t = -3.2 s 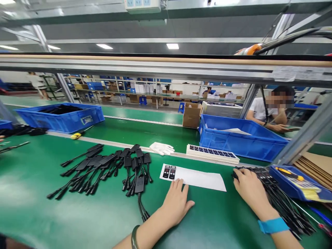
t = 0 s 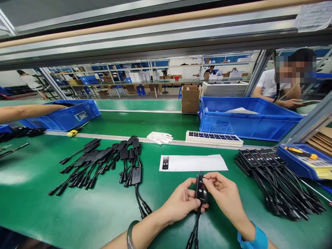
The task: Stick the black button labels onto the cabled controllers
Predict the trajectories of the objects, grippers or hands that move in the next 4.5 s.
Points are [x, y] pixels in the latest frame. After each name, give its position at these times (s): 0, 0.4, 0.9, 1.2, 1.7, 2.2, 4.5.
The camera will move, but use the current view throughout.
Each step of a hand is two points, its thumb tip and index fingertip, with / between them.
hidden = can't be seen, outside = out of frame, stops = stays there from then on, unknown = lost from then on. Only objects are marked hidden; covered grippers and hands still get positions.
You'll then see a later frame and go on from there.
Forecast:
black cabled controller: [201, 190] [201, 190] [196, 184] [196, 185] [201, 171] [270, 152] hidden
black cabled controller: [136, 176] [136, 176] [136, 176] [136, 176] [136, 176] [136, 176] [167, 161]
black button label: [202, 190] [202, 189] [196, 184] [196, 185] [201, 171] hidden hidden
left hand: [207, 205]/[202, 186] [207, 205]/[202, 188] [194, 180]/[196, 181] [199, 182]/[197, 182] [196, 181]/[197, 171] [197, 197]/[196, 177] [177, 165]/[174, 162]
right hand: [204, 179]/[204, 180] [204, 178]/[207, 172] [192, 197]/[195, 169] [199, 183]/[194, 169] [203, 179]/[200, 165] [277, 154]/[272, 147] unknown

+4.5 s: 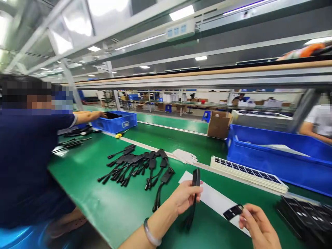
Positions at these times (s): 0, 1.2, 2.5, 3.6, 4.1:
black cabled controller: [196, 180] [228, 224] [223, 214] [315, 210] hidden
black button label: hidden [230, 223] [223, 214] hidden hidden
left hand: [204, 187]/[201, 184] [238, 242]/[233, 223] [222, 208]/[228, 212] [216, 222]/[216, 202] [214, 217]/[216, 198]

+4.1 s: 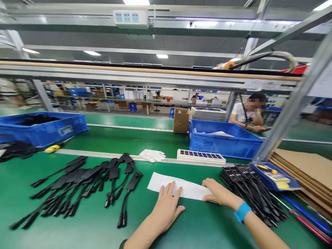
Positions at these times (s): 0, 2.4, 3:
white label backing sheet: [180, 187] [174, 192] [203, 208]
left hand: [182, 205]/[182, 187] [170, 194]/[171, 192] [171, 211]/[169, 207]
right hand: [203, 199]/[203, 192] [182, 192]/[179, 195] [173, 207]/[175, 213]

